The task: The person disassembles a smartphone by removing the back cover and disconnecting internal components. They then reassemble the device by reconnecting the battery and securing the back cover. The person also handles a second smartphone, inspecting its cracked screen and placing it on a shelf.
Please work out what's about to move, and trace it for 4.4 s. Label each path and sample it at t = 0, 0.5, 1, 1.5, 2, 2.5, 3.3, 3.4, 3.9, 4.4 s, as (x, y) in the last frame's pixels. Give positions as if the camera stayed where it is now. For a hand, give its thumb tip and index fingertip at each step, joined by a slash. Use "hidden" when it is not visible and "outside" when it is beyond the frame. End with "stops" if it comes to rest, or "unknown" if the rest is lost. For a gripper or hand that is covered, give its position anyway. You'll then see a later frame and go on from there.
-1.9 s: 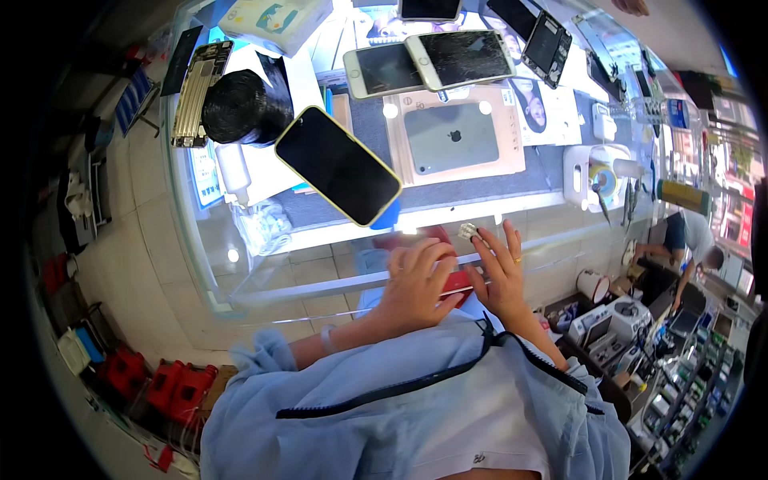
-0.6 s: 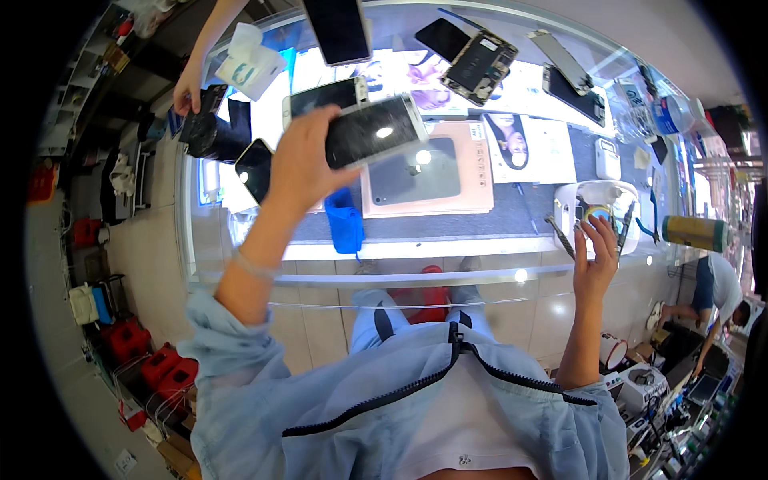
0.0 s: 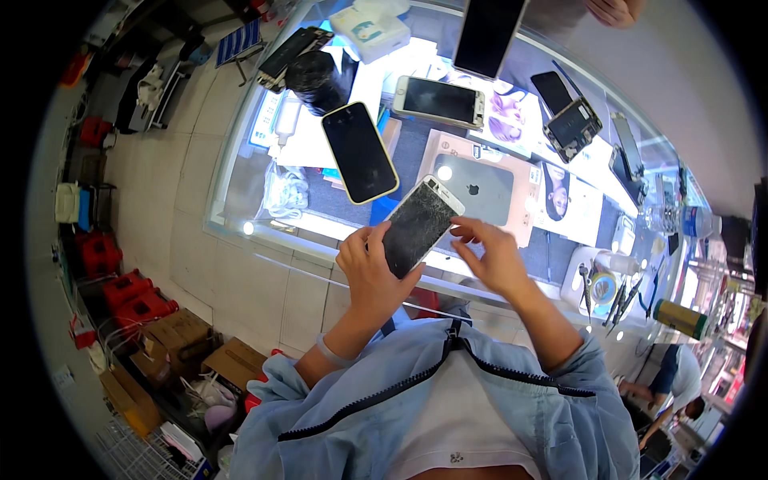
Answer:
large white phone with shattered screen: (418, 227) (420, 227) (408, 229) (382, 256) (310, 283) (160, 288) (71, 214) (69, 204) (67, 152) (80, 91)
white iPhone with chipped top and silver back: (439, 100) (438, 103) (506, 204) (454, 224) (406, 239) hidden hidden hidden hidden hidden
left hand: (416, 264)/(386, 222) (424, 274)/(384, 225) (405, 271)/(374, 208) (391, 307)/(368, 237) (345, 337)/(300, 258) (162, 310)/(160, 296) (71, 223)/(75, 207) (71, 210)/(74, 198) (67, 157)/(73, 144) (82, 100)/(88, 87)
right hand: (455, 248)/(455, 221) (444, 126)/(433, 81) (506, 233)/(492, 175) (463, 221)/(433, 217) (334, 315)/(315, 257) (165, 285)/(162, 273) (79, 222)/(80, 193) (77, 222)/(74, 185) (69, 163)/(75, 135) (79, 89)/(92, 72)

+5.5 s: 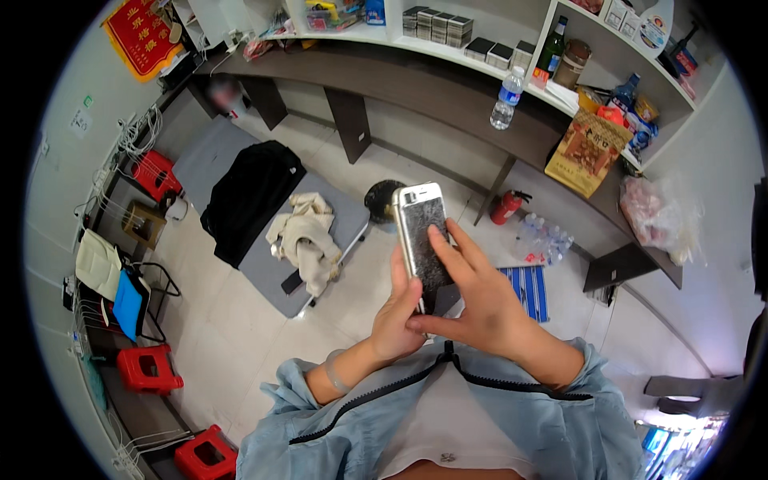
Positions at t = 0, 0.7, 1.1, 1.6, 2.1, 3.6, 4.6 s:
large white phone with shattered screen: (426, 250) (451, 90) (482, 50) (504, 54) (503, 46) hidden hidden
left hand: (416, 276)/(408, 229) (436, 101)/(441, 95) (475, 63)/(475, 55) (499, 66)/(497, 58) (486, 53)/(490, 55) (630, 441)/(619, 458) outside
right hand: (418, 323)/(438, 228) (462, 119)/(457, 118) (489, 66)/(486, 69) (509, 74)/(512, 78) (488, 71)/(500, 78) outside unknown

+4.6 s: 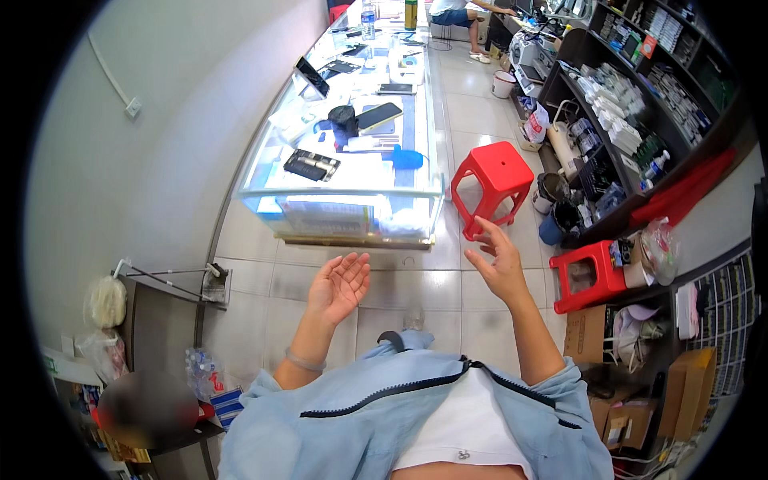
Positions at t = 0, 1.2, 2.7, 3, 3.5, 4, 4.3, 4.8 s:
white iPhone with chipped top and silver back: (397, 88) (397, 88) (390, 95) (398, 88) (401, 61) (401, 58) (397, 70) (398, 71)
small white phone with cracked screen: hidden hidden hidden (396, 99) (399, 84) stops
left hand: (340, 259)/(354, 254) (383, 148)/(388, 145) (374, 114)/(378, 110) (391, 104)/(387, 111) (405, 80)/(386, 85) (407, 77)/(387, 81) (414, 82)/(385, 86) (416, 81)/(383, 87)
right hand: (468, 253)/(478, 220) (411, 107)/(402, 90) (405, 109)/(390, 95) (412, 97)/(396, 97) (418, 65)/(398, 73) (420, 69)/(396, 71) (422, 84)/(397, 79) (423, 85)/(397, 81)

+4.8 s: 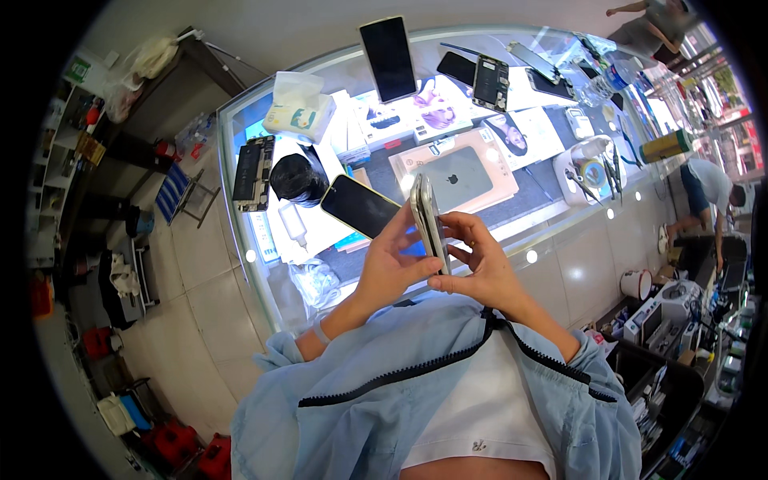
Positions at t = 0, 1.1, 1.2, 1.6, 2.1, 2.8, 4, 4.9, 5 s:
white iPhone with chipped top and silver back: (432, 224) (292, 352) (279, 360) (186, 413) (150, 405) (145, 343) (327, 383) (115, 367) (109, 366)
small white phone with cracked screen: (422, 228) (293, 360) (282, 367) (203, 418) (164, 414) (159, 354) (309, 367) hidden hidden
left hand: (441, 265)/(420, 198) (292, 356)/(279, 321) (280, 362)/(268, 328) (191, 416)/(183, 395) (156, 409)/(152, 398) (153, 355)/(153, 344) (318, 368)/(321, 337) (115, 360)/(115, 346) (111, 365)/(108, 349)
right hand: (432, 284)/(441, 219) (335, 343)/(316, 319) (319, 350)/(300, 326) (201, 399)/(188, 382) (158, 391)/(150, 382) (166, 349)/(161, 343) (427, 343)/(456, 293) (144, 379)/(120, 358) (137, 374)/(115, 357)

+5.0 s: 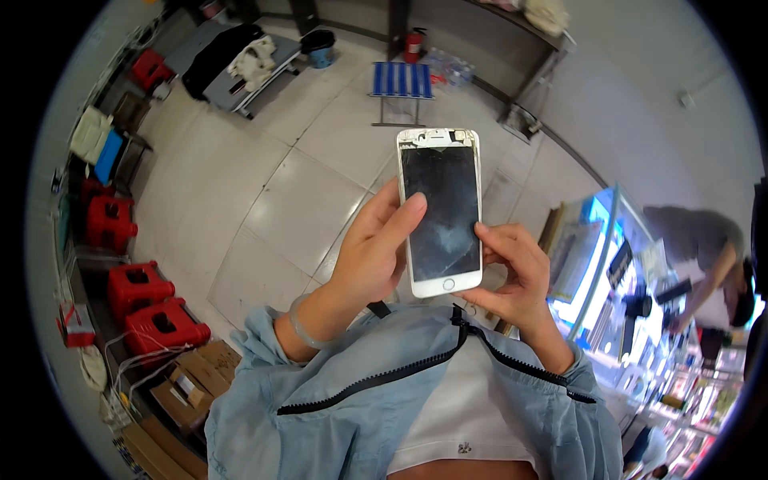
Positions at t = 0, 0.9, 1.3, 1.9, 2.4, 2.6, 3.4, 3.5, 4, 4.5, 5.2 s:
white iPhone with chipped top and silver back: (440, 212) (265, 15) outside outside outside outside outside outside outside stops
small white phone with cracked screen: hidden (259, 33) outside outside hidden hidden hidden hidden hidden hidden hidden
left hand: (415, 203)/(437, 175) (264, 22)/(262, 21) (238, 1)/outside outside outside outside outside outside outside stops
right hand: (457, 286)/(475, 226) (283, 46)/(281, 19) outside outside outside outside outside outside outside outside outside

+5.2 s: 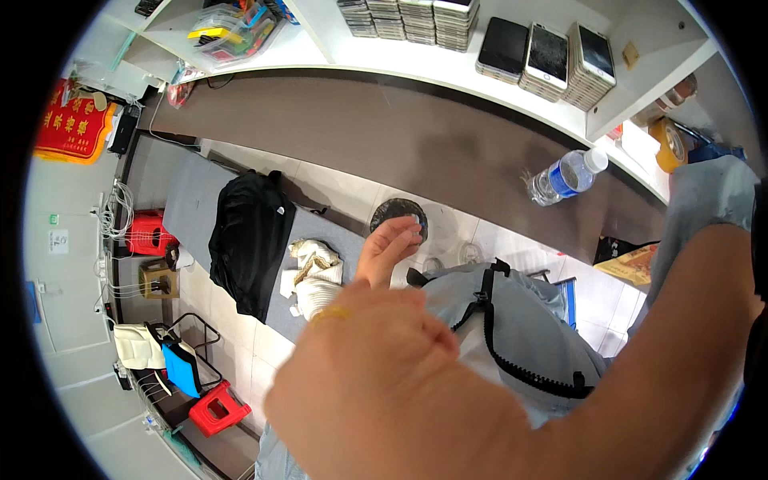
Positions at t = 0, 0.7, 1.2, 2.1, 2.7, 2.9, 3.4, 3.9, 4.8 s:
left hand: (407, 233)/(413, 220) (406, 232)/(411, 220) (398, 234)/(403, 222) (393, 236)/(397, 224) (422, 209)/(431, 201) (450, 212)/(458, 209) (528, 353)/(534, 348) outside outside
right hand: (388, 373)/(364, 345) (456, 230)/(459, 225) (509, 82)/(514, 66) (508, 70)/(515, 59) (623, 228)/(620, 240) (599, 334)/(613, 325) unknown

